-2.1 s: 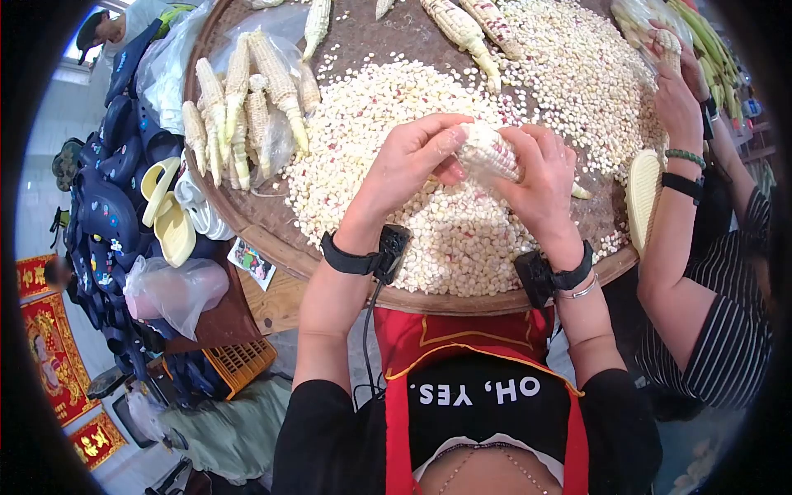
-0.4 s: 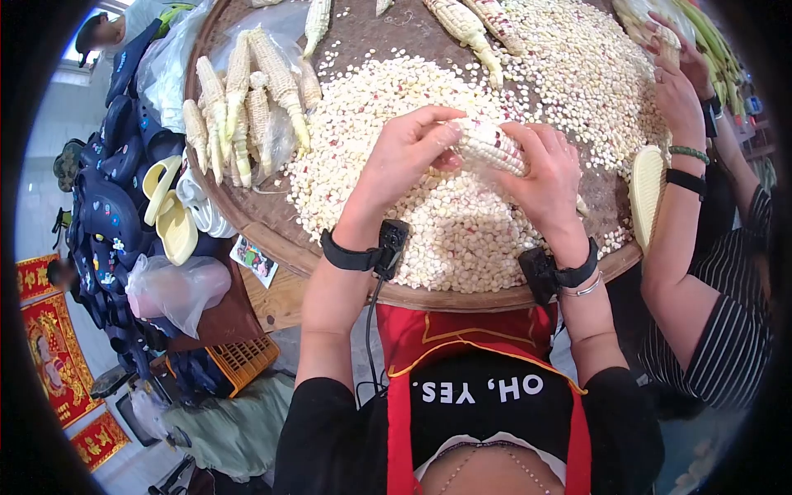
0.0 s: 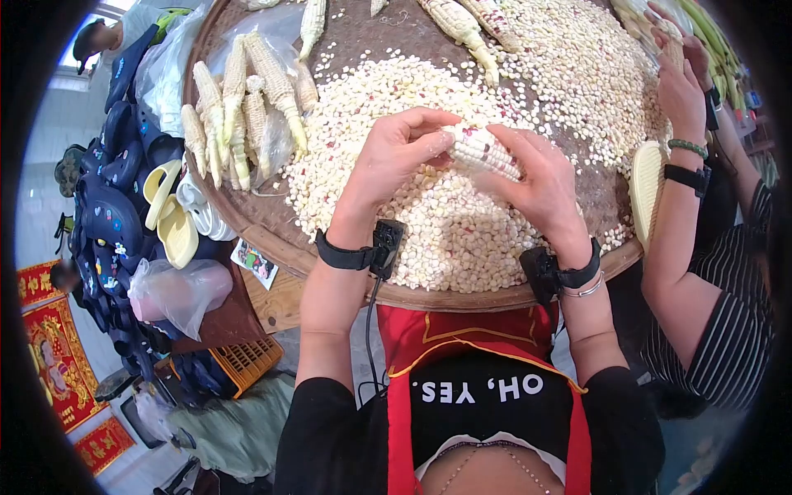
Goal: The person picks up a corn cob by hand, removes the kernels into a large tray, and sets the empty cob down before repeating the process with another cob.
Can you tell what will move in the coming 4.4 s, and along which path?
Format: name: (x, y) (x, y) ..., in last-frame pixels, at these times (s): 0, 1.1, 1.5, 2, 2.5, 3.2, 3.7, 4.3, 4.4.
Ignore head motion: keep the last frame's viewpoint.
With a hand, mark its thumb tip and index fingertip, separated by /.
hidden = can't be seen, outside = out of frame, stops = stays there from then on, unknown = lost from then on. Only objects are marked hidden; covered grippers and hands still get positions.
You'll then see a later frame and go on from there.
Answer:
left hand: (449, 136)/(458, 121) (438, 142)/(449, 126) (427, 118)/(435, 104) (451, 147)/(453, 124) (435, 139)/(440, 122) (447, 135)/(457, 128) (457, 143)/(462, 130) (458, 153)/(461, 135) (457, 153)/(461, 133)

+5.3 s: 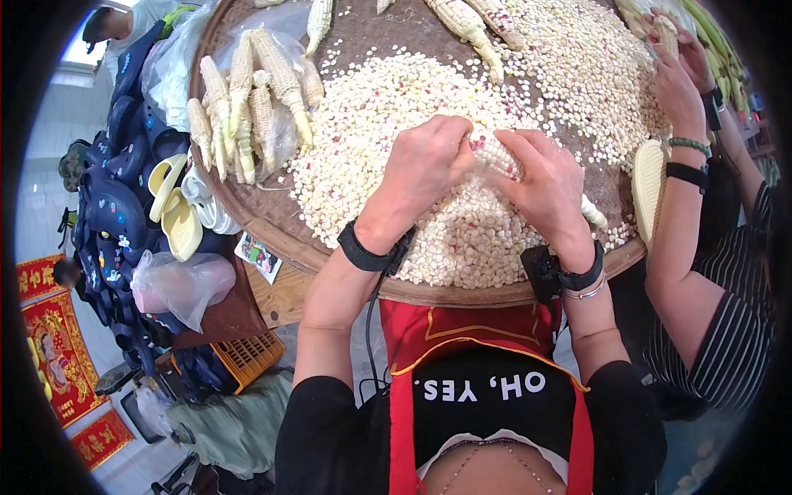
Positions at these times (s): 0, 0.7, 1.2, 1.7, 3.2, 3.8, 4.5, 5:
left hand: (462, 142)/(466, 128) (465, 139)/(469, 125) (463, 146)/(460, 137) (441, 133)/(441, 122) (461, 155)/(465, 137) (459, 156)/(464, 139) (454, 135)/(458, 124) (457, 143)/(459, 130)

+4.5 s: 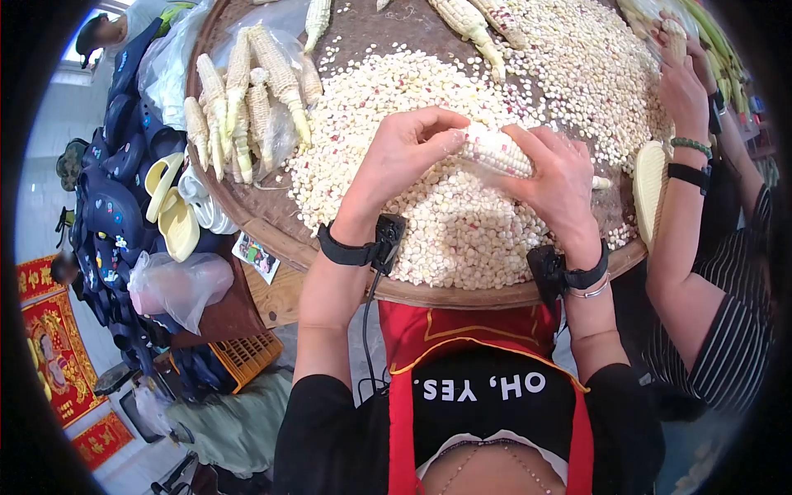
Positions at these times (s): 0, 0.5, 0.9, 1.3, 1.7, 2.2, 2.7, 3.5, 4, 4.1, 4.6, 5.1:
left hand: (456, 135)/(460, 123) (459, 143)/(460, 129) (449, 143)/(453, 134) (439, 115)/(451, 111) (452, 131)/(461, 121) (453, 143)/(455, 129) (461, 150)/(455, 141) (459, 151)/(454, 138) (434, 123)/(446, 109) (450, 133)/(462, 115) (463, 158)/(466, 144) (465, 148)/(470, 130)
right hand: (499, 177)/(510, 133) (498, 177)/(505, 132) (504, 174)/(502, 130) (508, 167)/(515, 123) (486, 171)/(498, 126) (480, 176)/(492, 130) (491, 176)/(491, 134) (498, 179)/(494, 135) (498, 178)/(500, 133) (492, 180)/(499, 132) (493, 190)/(495, 142) (496, 181)/(501, 139)

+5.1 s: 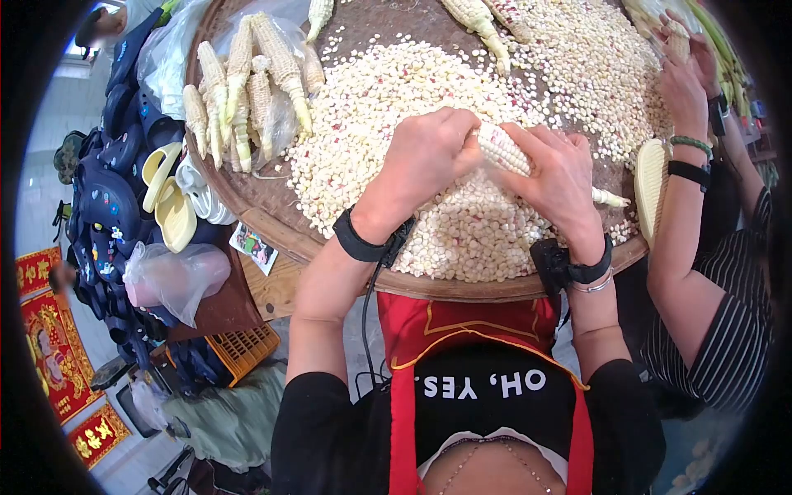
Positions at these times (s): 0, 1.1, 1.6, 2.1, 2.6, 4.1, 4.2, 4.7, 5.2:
left hand: (471, 138)/(476, 120) (468, 150)/(474, 131) (470, 144)/(480, 126) (471, 127)/(484, 118) (456, 111)/(460, 112) (439, 112)/(449, 107) (454, 120)/(463, 109) (454, 136)/(459, 115) (449, 137)/(453, 125)
right hand: (501, 172)/(507, 130) (494, 184)/(496, 139) (494, 180)/(501, 142) (504, 175)/(502, 136) (500, 176)/(508, 126) (519, 166)/(512, 119) stops

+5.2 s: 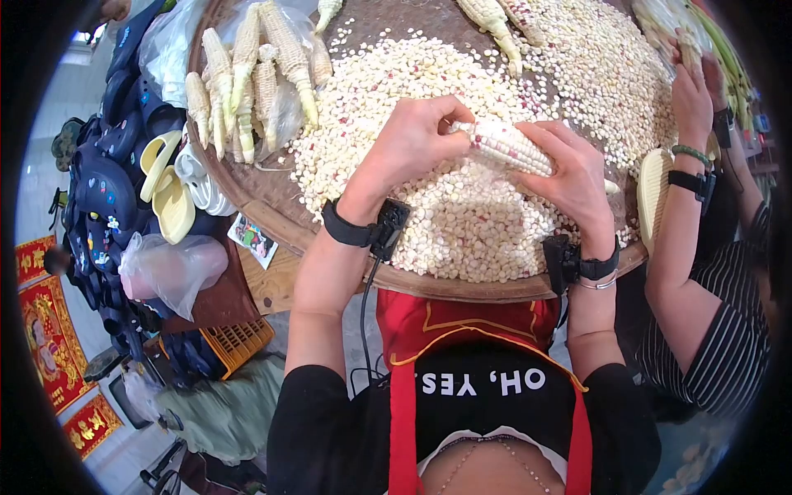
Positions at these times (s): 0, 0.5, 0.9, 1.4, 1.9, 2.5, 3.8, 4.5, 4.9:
left hand: (461, 136)/(464, 124) (466, 120)/(479, 111) (471, 125)/(474, 113) (471, 134)/(471, 121) (453, 117)/(469, 117) (465, 132)/(470, 118) (471, 140)/(480, 125) (468, 137)/(472, 127) (460, 131)/(470, 130)
right hand: (522, 171)/(523, 130) (525, 175)/(527, 127) (518, 177)/(521, 129) (520, 174)/(523, 130) (523, 174)/(527, 130) (507, 176)/(511, 129) (524, 168)/(529, 120) stops

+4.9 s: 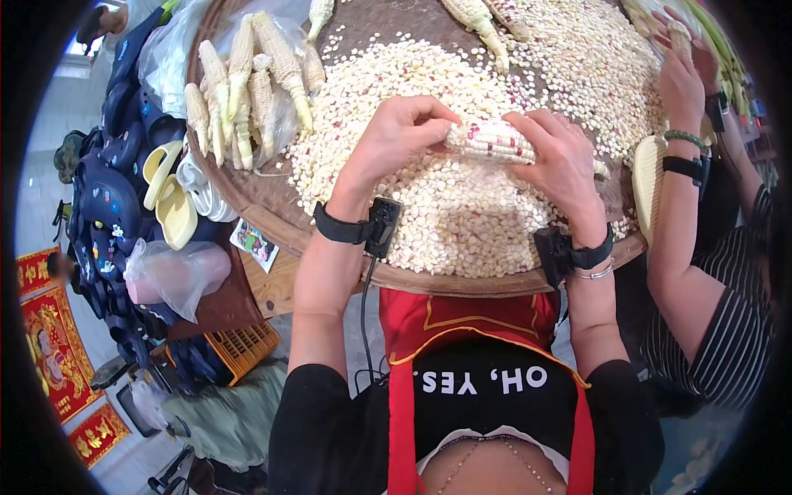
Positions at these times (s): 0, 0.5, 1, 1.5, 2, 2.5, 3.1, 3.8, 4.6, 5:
left hand: (447, 128)/(457, 127) (465, 138)/(464, 125) (460, 137)/(459, 129) (469, 134)/(465, 130) (466, 134)/(461, 128) (464, 131)/(462, 127) (462, 134)/(462, 128) (442, 110)/(446, 105) (463, 136)/(464, 128) (467, 140)/(464, 131)

